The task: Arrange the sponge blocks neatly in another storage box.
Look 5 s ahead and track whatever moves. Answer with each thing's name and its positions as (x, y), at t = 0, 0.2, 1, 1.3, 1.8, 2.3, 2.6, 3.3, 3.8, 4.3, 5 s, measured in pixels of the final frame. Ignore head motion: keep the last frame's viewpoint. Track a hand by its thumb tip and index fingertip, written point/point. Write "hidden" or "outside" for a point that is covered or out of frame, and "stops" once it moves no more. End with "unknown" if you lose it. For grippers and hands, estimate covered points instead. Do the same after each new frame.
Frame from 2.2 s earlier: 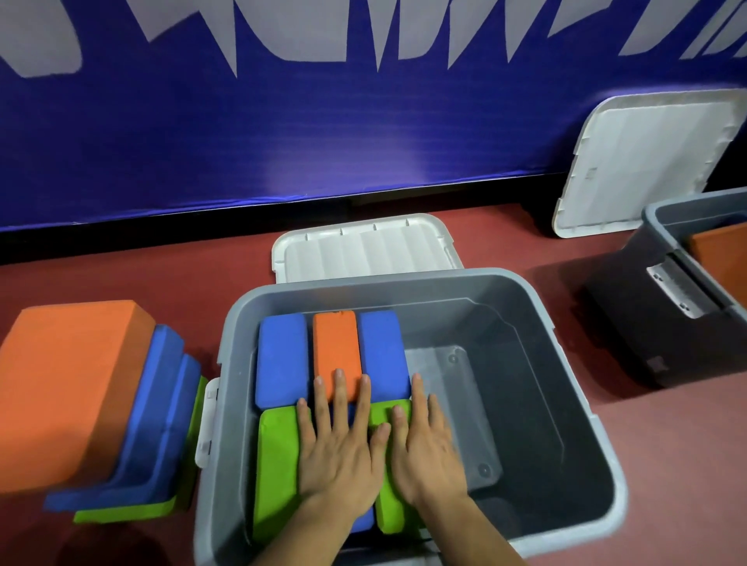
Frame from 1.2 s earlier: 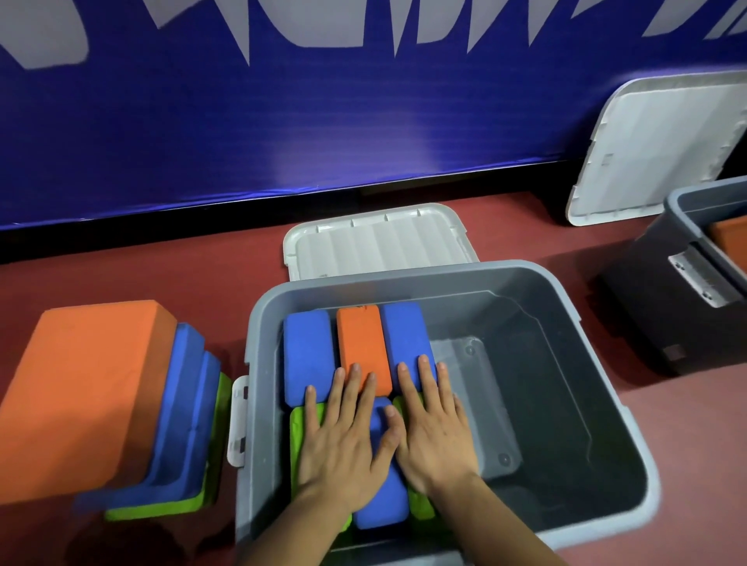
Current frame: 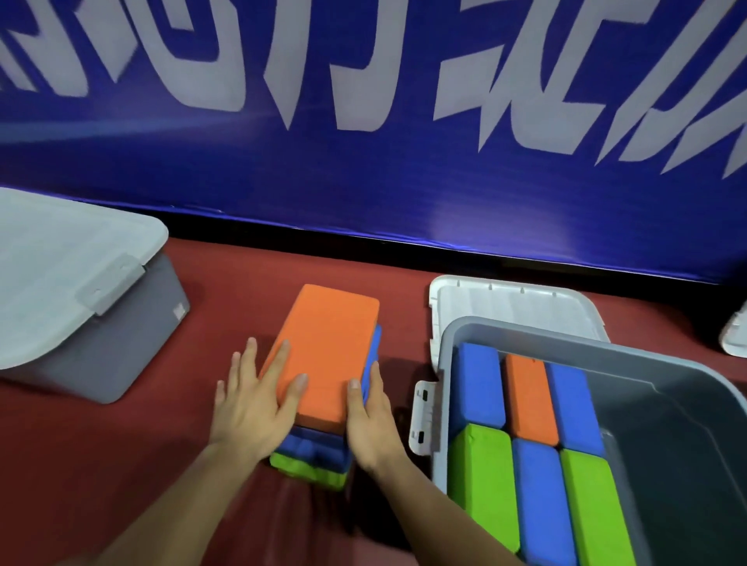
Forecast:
orange sponge block: (327, 354) (326, 351) (638, 320) outside (668, 419) (598, 415) (605, 414) (620, 415) stops
blue sponge block: (313, 436) (313, 436) (313, 436) (313, 436) (313, 436) (313, 436) (313, 436) (340, 359) (333, 359) (583, 294) outside
left hand: (302, 375)/(283, 344) (312, 377)/(293, 340) (672, 383)/(641, 323) outside/(745, 351) (689, 395)/(648, 351) (609, 385)/(569, 378) (616, 381)/(575, 365) (359, 386)/(343, 369) (329, 364)/(312, 339) (568, 309)/(543, 266) outside
right hand: (349, 375)/(371, 358) (348, 377)/(366, 365) (746, 380)/(726, 344) outside (692, 388)/(683, 381) (624, 387)/(616, 379) (625, 388)/(631, 379) (380, 376)/(389, 359) (359, 376)/(374, 357) (624, 311)/(633, 293) outside

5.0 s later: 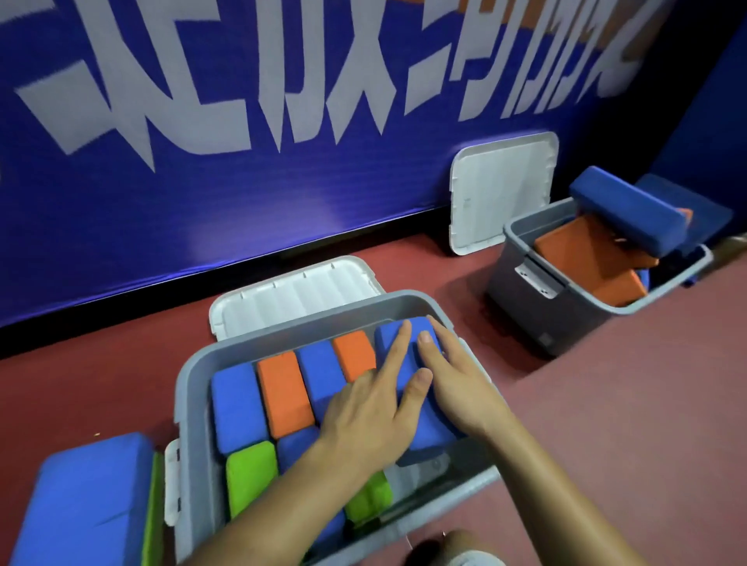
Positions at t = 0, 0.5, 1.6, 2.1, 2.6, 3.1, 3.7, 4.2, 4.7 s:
blue sponge block: (414, 385) (411, 422) (389, 439) (397, 432) stops
blue sponge block: (89, 504) (89, 504) (89, 504) (89, 504) (92, 501) (90, 506) (141, 328) (383, 322) (413, 338)
left hand: (428, 370)/(411, 315) (420, 409)/(407, 356) (374, 434)/(358, 415) (324, 418)/(315, 392) (40, 530)/(45, 512) outside/(26, 555) (107, 367)/(97, 333) (377, 330)/(376, 281) (418, 336)/(416, 301)
right hand: (420, 327)/(419, 313) (417, 373)/(419, 352) (374, 420)/(376, 385) (335, 405)/(344, 364) (59, 503)/(85, 455) (73, 542)/(90, 506) (128, 348)/(166, 305) (381, 303)/(407, 284) (422, 310)/(423, 296)

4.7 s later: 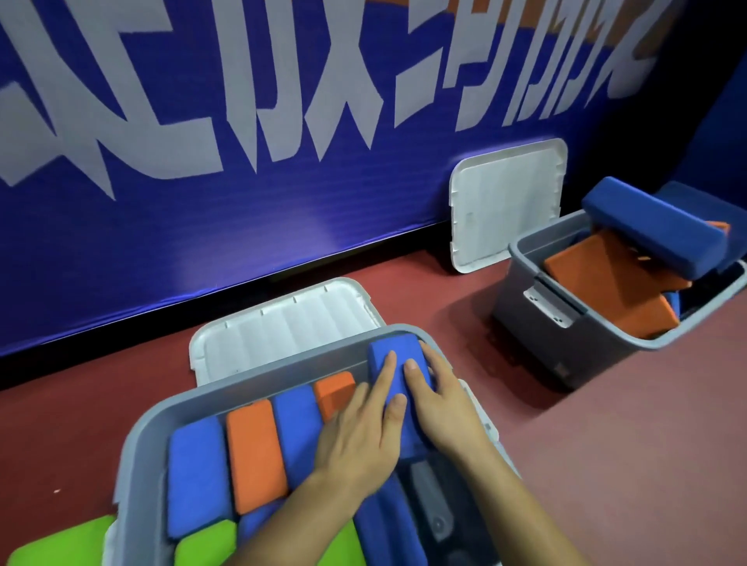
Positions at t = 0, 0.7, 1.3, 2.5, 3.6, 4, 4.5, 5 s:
blue sponge block: (400, 391) (379, 400) (378, 393) stops
green sponge block: (64, 546) (64, 546) (64, 546) outside (328, 407) (457, 476) (469, 475) (487, 502)
left hand: (399, 403)/(400, 352) (375, 407)/(368, 387) (221, 456)/(217, 416) outside (310, 403)/(307, 315) (457, 427)/(453, 343) (468, 434)/(449, 354) (490, 466)/(466, 376)
right hand: (409, 360)/(412, 340) (390, 384)/(391, 365) (258, 404)/(264, 370) outside (358, 329)/(394, 281) (457, 360)/(463, 346) (453, 368)/(448, 357) (464, 387)/(460, 372)

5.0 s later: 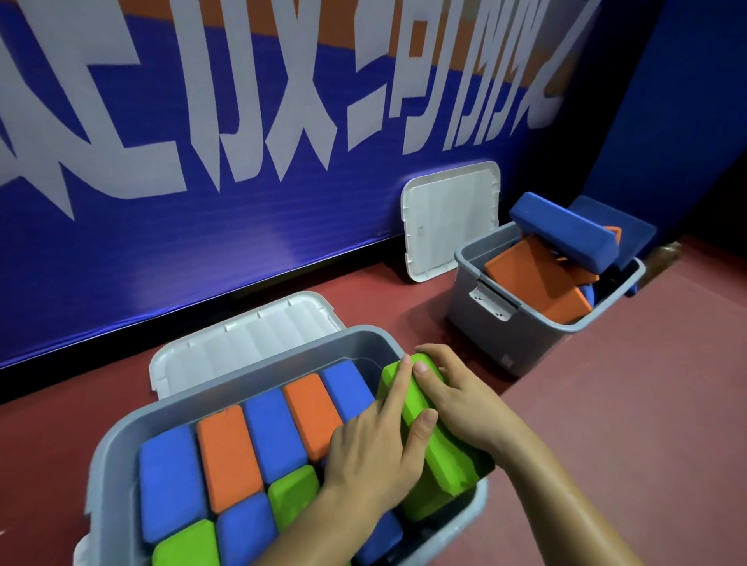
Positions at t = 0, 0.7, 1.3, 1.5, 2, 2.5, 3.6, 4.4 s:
green sponge block: (432, 434) (397, 466) (385, 482) (404, 476) stops
left hand: (436, 414)/(414, 348) (400, 446)/(385, 396) (360, 459)/(348, 444) (345, 471)/(324, 441) (322, 478)/(298, 440) (324, 454)/(306, 436) (317, 461)/(299, 429) (318, 463)/(299, 437)
right hand: (416, 362)/(412, 352) (387, 429)/(390, 387) (376, 446)/(369, 414) (358, 450)/(352, 419) (326, 473)/(326, 427) (321, 453)/(324, 408) (321, 462)/(331, 416) (325, 465)/(328, 419)

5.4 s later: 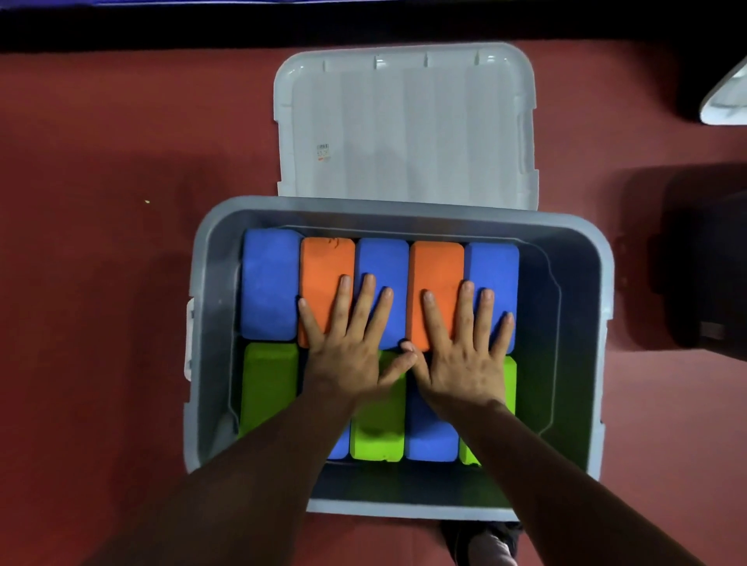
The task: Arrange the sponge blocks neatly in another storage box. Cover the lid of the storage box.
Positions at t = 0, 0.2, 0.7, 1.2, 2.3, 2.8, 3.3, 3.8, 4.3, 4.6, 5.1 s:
white plastic box lid: (406, 131) (406, 131) (406, 131) (413, 134) (398, 138) (386, 122) (346, 344) (356, 408) (359, 403) (351, 437) outside
left hand: (411, 351)/(381, 290) (415, 351)/(385, 291) (372, 206)/(355, 168) (531, 101)/(505, 59) (459, 123)/(436, 85) (395, 104)/(383, 35) (375, 434)/(373, 332) (368, 546)/(361, 458) outside/(347, 500) outside/(334, 544) unknown
right hand: (409, 342)/(436, 291) (411, 344)/(438, 293) (421, 198)/(452, 156) (548, 122)/(563, 91) (518, 101)/(523, 95) (563, 79)/(574, 81) (544, 396)/(557, 356) outside/(506, 503) outside/(404, 523) outside outside

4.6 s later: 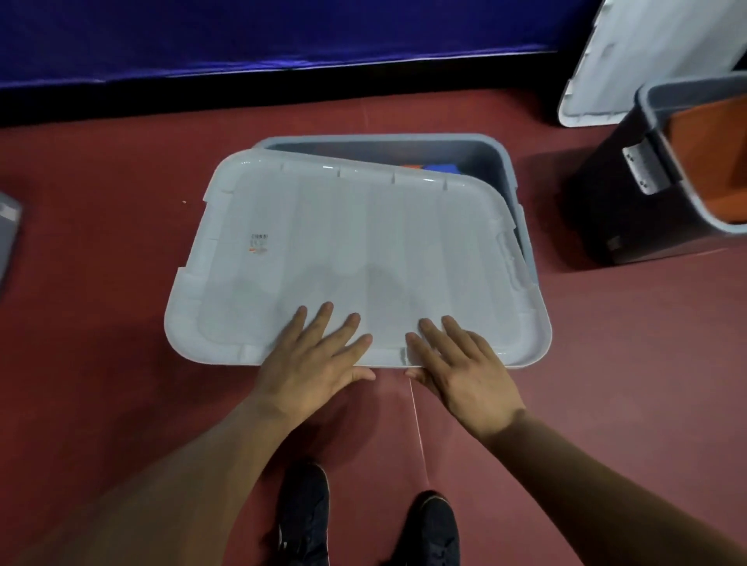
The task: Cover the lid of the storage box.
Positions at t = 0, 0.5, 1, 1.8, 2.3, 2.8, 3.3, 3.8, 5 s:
white plastic box lid: (360, 259) (390, 113) (381, 76) (379, 196) (390, 208) (385, 217) (383, 217) (388, 213) (388, 213)
left hand: (363, 374)/(355, 341) (408, 147)/(421, 43) outside (384, 101)/(372, 107) (379, 128)/(366, 131) (395, 198)/(371, 173) (396, 199)/(376, 169) (502, 211)/(495, 175) (501, 206)/(491, 179)
right hand: (413, 364)/(419, 334) (480, 149)/(508, 145) (511, 5)/(554, 40) (417, 115)/(437, 97) (428, 147)/(439, 119) (438, 200)/(454, 172) (442, 199)/(455, 173) (512, 213)/(544, 202) (508, 221)/(528, 206)

